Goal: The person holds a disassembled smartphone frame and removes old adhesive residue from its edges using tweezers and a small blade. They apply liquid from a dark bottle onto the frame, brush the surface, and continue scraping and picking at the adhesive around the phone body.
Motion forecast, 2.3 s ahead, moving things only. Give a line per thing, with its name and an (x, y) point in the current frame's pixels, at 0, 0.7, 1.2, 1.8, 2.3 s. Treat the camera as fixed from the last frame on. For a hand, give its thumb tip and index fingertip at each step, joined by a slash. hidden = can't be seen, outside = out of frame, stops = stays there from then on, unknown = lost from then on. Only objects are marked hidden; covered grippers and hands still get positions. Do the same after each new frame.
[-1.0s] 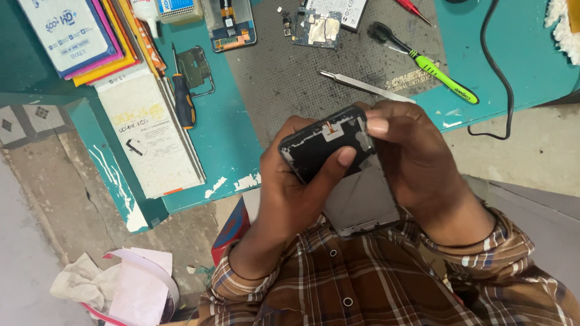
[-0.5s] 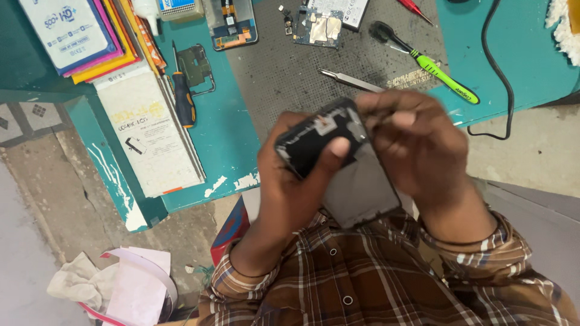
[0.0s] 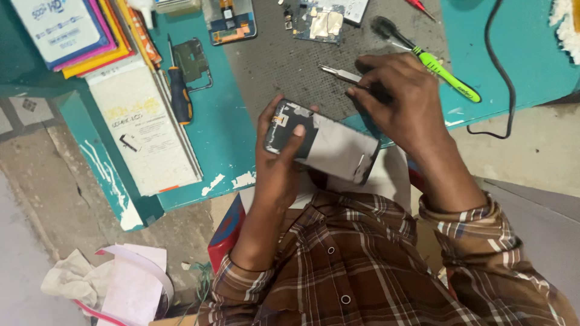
silver metal tweezers: (364, 81) (389, 63) (406, 49) (373, 61) (374, 89)
right hand: (359, 92)/(368, 87) (400, 70)/(410, 18) (392, 50)/(395, 25) (327, 85)/(346, 64) (323, 96)/(345, 82)

